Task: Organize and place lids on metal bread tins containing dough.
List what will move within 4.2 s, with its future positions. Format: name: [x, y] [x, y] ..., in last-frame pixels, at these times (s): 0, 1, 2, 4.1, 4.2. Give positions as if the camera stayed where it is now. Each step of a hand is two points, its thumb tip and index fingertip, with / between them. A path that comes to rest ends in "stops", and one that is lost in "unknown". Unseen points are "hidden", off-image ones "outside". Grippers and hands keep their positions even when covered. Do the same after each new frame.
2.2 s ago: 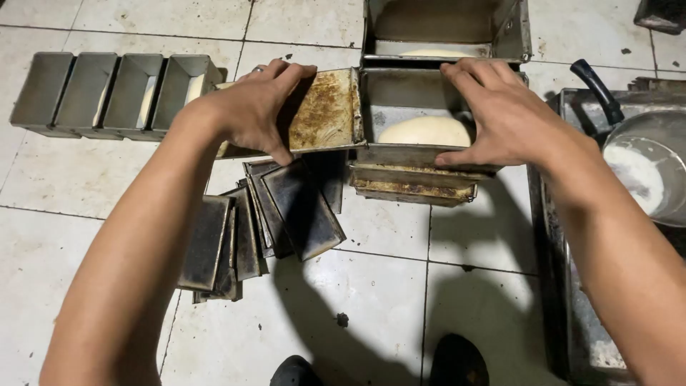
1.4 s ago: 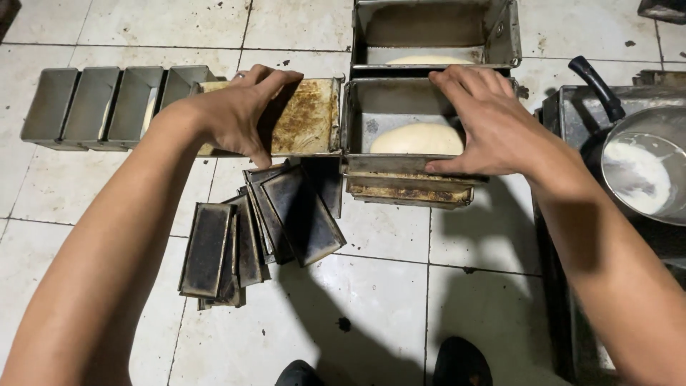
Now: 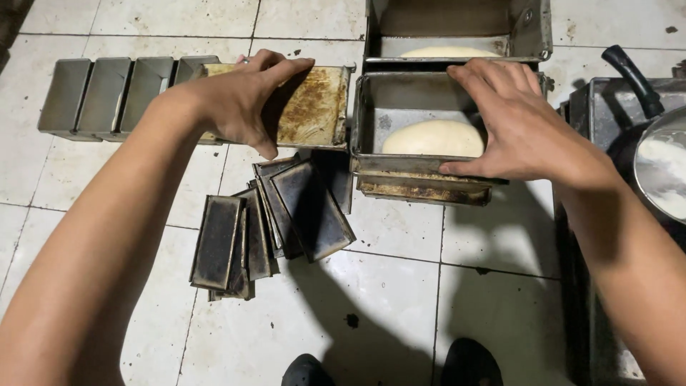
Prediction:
stained golden metal lid: [277, 105] [270, 100] [309, 112] [159, 378] [159, 378]
left hand: [260, 163]/[311, 60] [252, 160]/[330, 62] [303, 175]/[361, 65] [232, 244]/[182, 222] [267, 221]/[222, 192]

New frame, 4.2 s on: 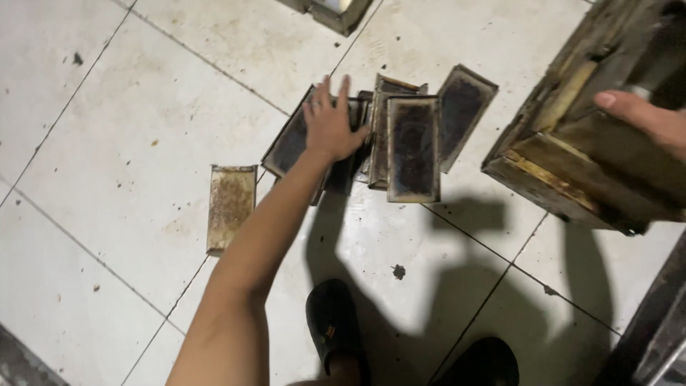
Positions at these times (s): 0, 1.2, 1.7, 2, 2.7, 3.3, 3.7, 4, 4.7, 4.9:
golden lid with dark speckles: [413, 149] [521, 5] [561, 39] [627, 22] [534, 82] [449, 20] [450, 33] [465, 40] [441, 38] [444, 43]
left hand: [366, 129]/[344, 76] outside outside outside [469, 136]/outside [395, 75]/outside [403, 80]/outside [420, 75]/outside [405, 77]/outside [411, 74]/outside
right hand: [605, 100]/[596, 99] [603, 132]/[685, 20] [602, 151]/[607, 47] [673, 179]/outside [612, 218]/outside [683, 230]/outside outside [678, 229]/outside [680, 237]/outside [668, 240]/outside

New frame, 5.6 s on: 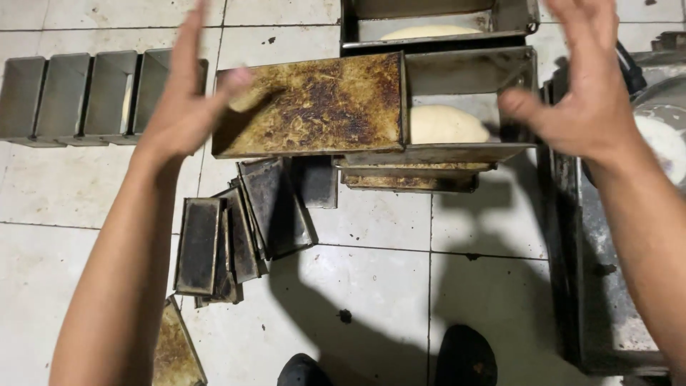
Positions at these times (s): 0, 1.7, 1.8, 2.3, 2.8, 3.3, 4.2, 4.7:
yellowish metal lid: [275, 208] [267, 200] [259, 196] [251, 199] [235, 186] [324, 65] [230, 18] [257, 24]
rusty brown creased lid: hidden hidden hidden [252, 231] [280, 228] stops
left hand: [250, 77]/[203, 2] [273, 204]/[246, 192] [263, 208]/[247, 194] [234, 219]/[231, 197] [228, 196]/[222, 178] [261, 37]/[302, 27] [256, 94]/outside [267, 95]/outside

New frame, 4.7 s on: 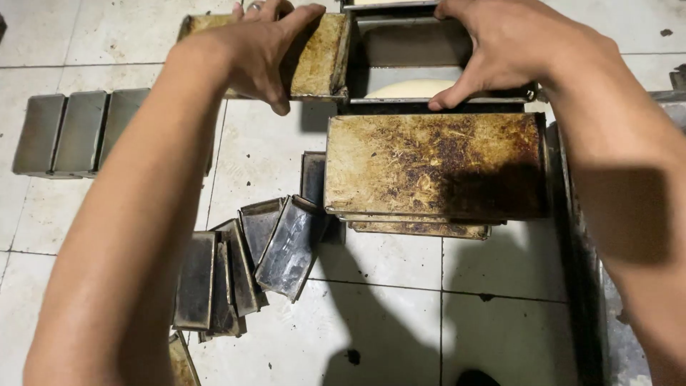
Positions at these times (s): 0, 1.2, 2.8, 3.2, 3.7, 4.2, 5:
yellowish metal lid: [266, 57] [302, 67] [443, 89] stops
rusty brown creased lid: [289, 248] [289, 248] [300, 207] [257, 139] [302, 52] [346, 63] [228, 20]
left hand: [275, 122]/[321, 5] [291, 145]/[315, 0] [313, 253]/[267, 204] [250, 165]/[275, 122] [342, 111]/[379, 78] [303, 149]/[149, 9] [229, 91]/outside
right hand: [446, 118]/[444, 16] [443, 105]/[458, 8] [398, 66]/[391, 61] [354, 110]/[376, 18] [391, 79]/[396, 66] [412, 63]/[432, 9] [418, 61]/outside

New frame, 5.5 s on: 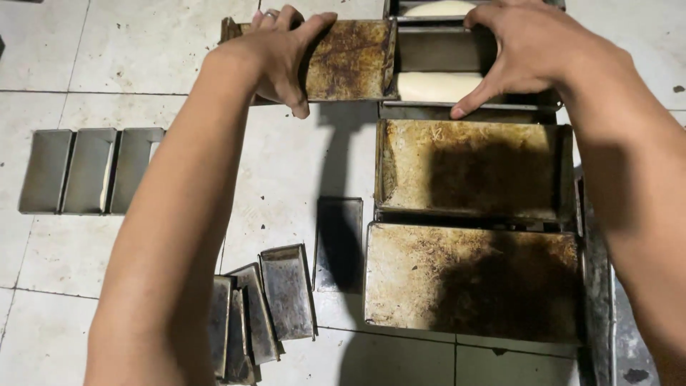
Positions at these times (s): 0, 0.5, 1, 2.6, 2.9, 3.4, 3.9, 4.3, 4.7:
rusty brown creased lid: [311, 61] [372, 61] [388, 76] [542, 16] stops
mottled lid with black underside: [339, 244] [339, 244] [339, 244] [286, 236] [286, 77] outside outside outside outside
left hand: [291, 122]/[334, 16] [338, 123]/[391, 28] [326, 28]/[295, 33] [277, 228]/[269, 226] [266, 70]/[253, 77] [401, 110]/outside [339, 47]/outside [326, 37]/outside [332, 42]/outside
right hand: [466, 123]/[473, 23] [481, 127]/[485, 38] [538, 55]/[563, 49] unknown

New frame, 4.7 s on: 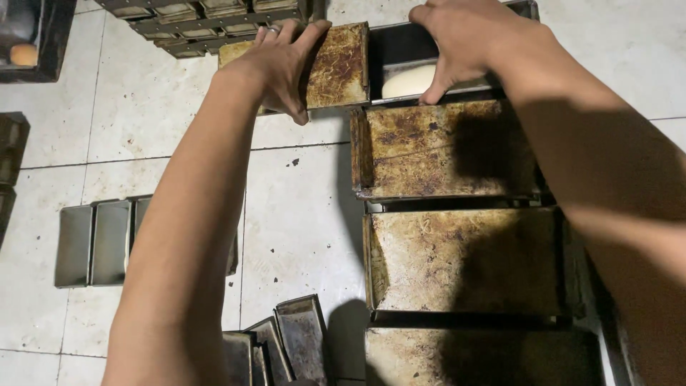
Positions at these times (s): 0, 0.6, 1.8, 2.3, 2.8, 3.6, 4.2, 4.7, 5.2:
mottled lid with black underside: [297, 70] [315, 72] [423, 60] hidden hidden hidden hidden hidden [455, 87]
strip of four grey bread tins: [123, 241] [123, 241] [123, 241] [123, 241] [121, 272] [145, 305] [149, 289] [131, 242] [356, 133]
left hand: [294, 128]/[328, 21] [302, 130]/[345, 27] [361, 39]/[345, 40] [125, 225]/[105, 229] [109, 310]/[112, 315] [168, 373]/[161, 356] [153, 372]/[138, 356] [142, 334]/[126, 305] [296, 254]/[273, 188]
right hand: [435, 108]/[419, 18] [435, 111]/[420, 27] [502, 23]/[515, 36] [212, 166]/[207, 119] [160, 241]/[159, 208] [182, 283]/[194, 269] [213, 266]/[213, 259] [187, 234]/[191, 223] [431, 172]/[443, 132]

